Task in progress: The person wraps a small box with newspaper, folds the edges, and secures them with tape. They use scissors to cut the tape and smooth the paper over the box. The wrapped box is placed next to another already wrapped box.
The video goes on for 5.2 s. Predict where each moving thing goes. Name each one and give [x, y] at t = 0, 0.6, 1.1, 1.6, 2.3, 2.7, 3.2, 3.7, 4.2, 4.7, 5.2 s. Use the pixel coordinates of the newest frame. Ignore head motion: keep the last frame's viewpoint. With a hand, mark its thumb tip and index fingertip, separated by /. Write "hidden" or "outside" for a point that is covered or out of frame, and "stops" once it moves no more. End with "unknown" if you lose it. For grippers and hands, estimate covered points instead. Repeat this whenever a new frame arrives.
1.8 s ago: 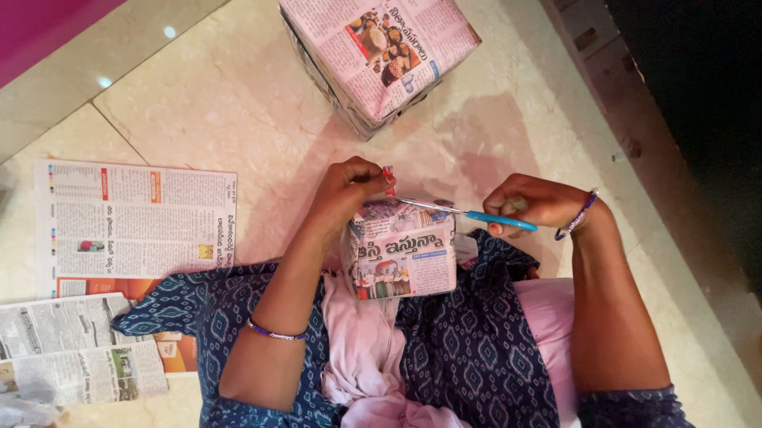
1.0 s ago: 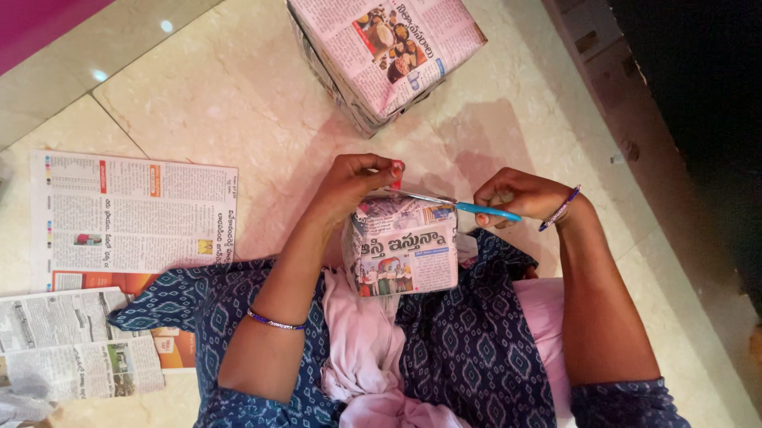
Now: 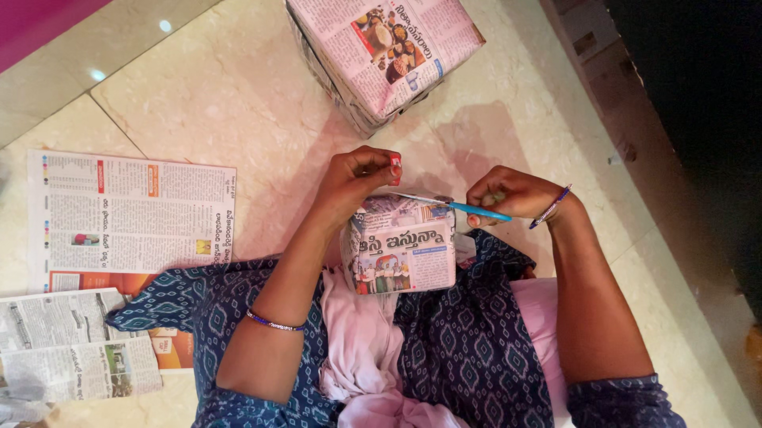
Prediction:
blue-handled scissors: [451, 204] [450, 205] [449, 202] [451, 202] [427, 187] [407, 196] [386, 268] [513, 190] [435, 202] [317, 312] [345, 370]
small red and white tape roll: [395, 169] [396, 170] [396, 170] [385, 154] [361, 141] [366, 143] [375, 175] [383, 170] [445, 261] [396, 221] [423, 277]
left hand: [394, 173]/[397, 165] [396, 172]/[397, 165] [394, 175]/[395, 170] [384, 160]/[386, 151] [355, 141]/[362, 132] [360, 142]/[368, 134] [368, 171]/[384, 160] [367, 167]/[382, 162] [414, 295]/[435, 241] [376, 237]/[385, 223] [411, 293]/[413, 269]
right hand: [469, 224]/[489, 225] [472, 225]/[478, 225] [471, 223]/[481, 223] [476, 224]/[474, 225] [430, 236]/[402, 193] [430, 231]/[395, 191] [430, 275]/[405, 238] [454, 221]/[466, 214] [411, 223]/[415, 213] [371, 294]/[367, 286] [427, 284]/[425, 273]

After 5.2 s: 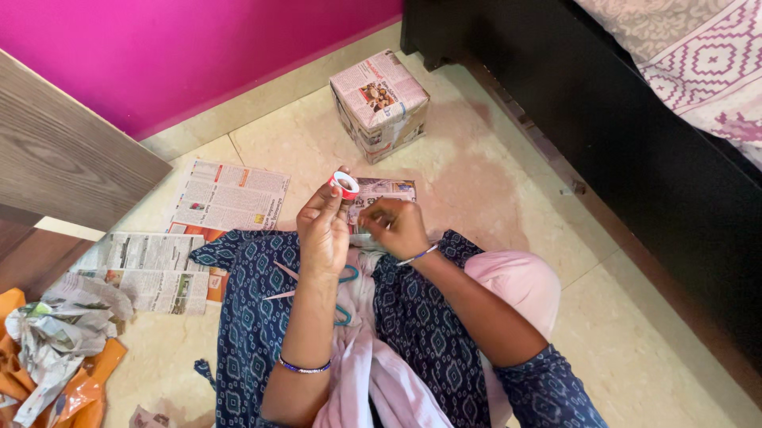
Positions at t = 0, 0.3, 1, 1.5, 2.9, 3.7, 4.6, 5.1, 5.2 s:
small red and white tape roll: [344, 185] [351, 187] [348, 193] [382, 177] [376, 239] [328, 218] stops
left hand: [336, 192]/[340, 182] [348, 194]/[351, 186] [350, 200]/[348, 192] [370, 182]/[374, 175] [382, 239]/[380, 223] [336, 219]/[332, 210] stops
right hand: [362, 223]/[363, 218] [369, 205]/[367, 193] [374, 206]/[372, 205] [416, 190]/[412, 195] [403, 226]/[405, 226] [357, 218]/[360, 218] [352, 223]/[360, 223] stops

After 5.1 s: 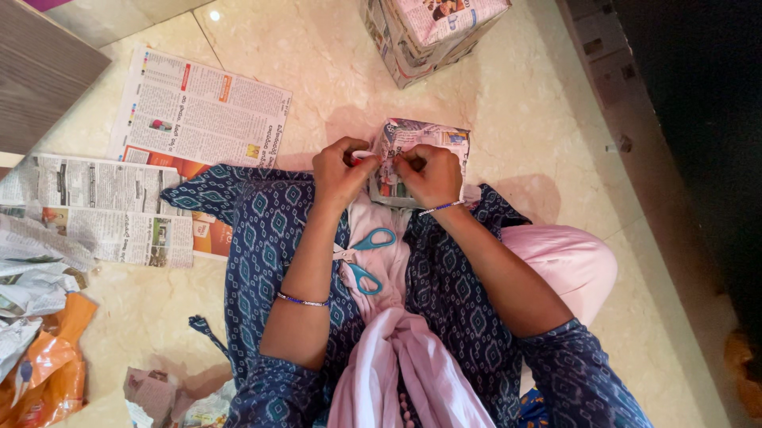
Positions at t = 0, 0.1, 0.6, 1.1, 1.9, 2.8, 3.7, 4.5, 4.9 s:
small newspaper-wrapped box: [423, 159] [423, 159] [423, 159] [423, 159] [423, 159] [423, 159] [423, 159] [467, 150] [537, 124]
blue-handled scissors: [348, 254] [348, 254] [348, 254] [348, 254] [348, 254] [348, 254] [386, 252] [554, 114] [625, 101]
small red and white tape roll: [364, 156] [364, 157] [359, 156] [364, 157] [360, 157] [363, 158] [364, 163] [410, 147] [483, 133]
left hand: [375, 158]/[365, 147] [378, 157]/[368, 146] [371, 157]/[368, 148] [377, 160]/[368, 148] [376, 158]/[369, 149] [375, 159]/[366, 157] [372, 169]/[367, 159] [432, 147]/[421, 129] [437, 30]/[399, 22]
right hand: [398, 161]/[403, 162] [398, 161]/[403, 163] [398, 160]/[399, 165] [397, 161]/[404, 161] [421, 183]/[397, 160] [403, 197]/[382, 171] [412, 273]/[421, 253] [540, 150]/[542, 146] [594, 132]/[596, 129]

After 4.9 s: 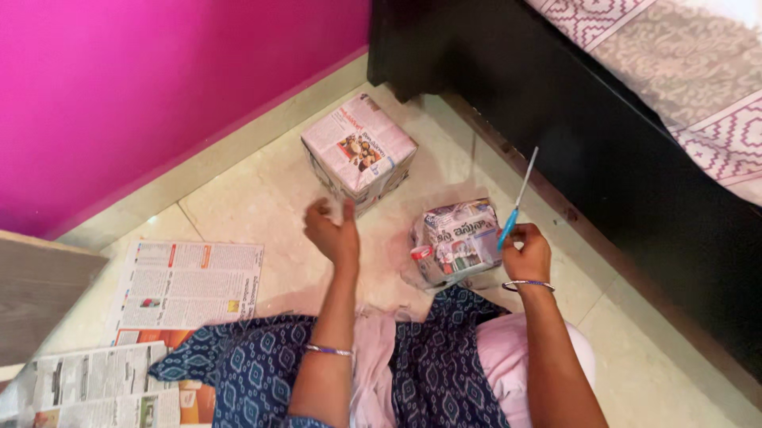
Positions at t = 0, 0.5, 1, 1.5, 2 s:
small newspaper-wrapped box: [460, 241] [475, 242] [438, 209] stops
large newspaper-wrapped box: [358, 151] [372, 171] [359, 227] stops
blue-handled scissors: [516, 210] [516, 209] [472, 185] [511, 245] [499, 259]
left hand: [353, 199]/[325, 200] [346, 167]/[319, 136] [338, 217]/[304, 182] [297, 231]/[292, 226] [329, 282]/[324, 282]
right hand: [504, 238]/[506, 235] [508, 229]/[526, 235] [471, 205]/[479, 209] [509, 250]/[522, 248] [450, 279]/[462, 273]

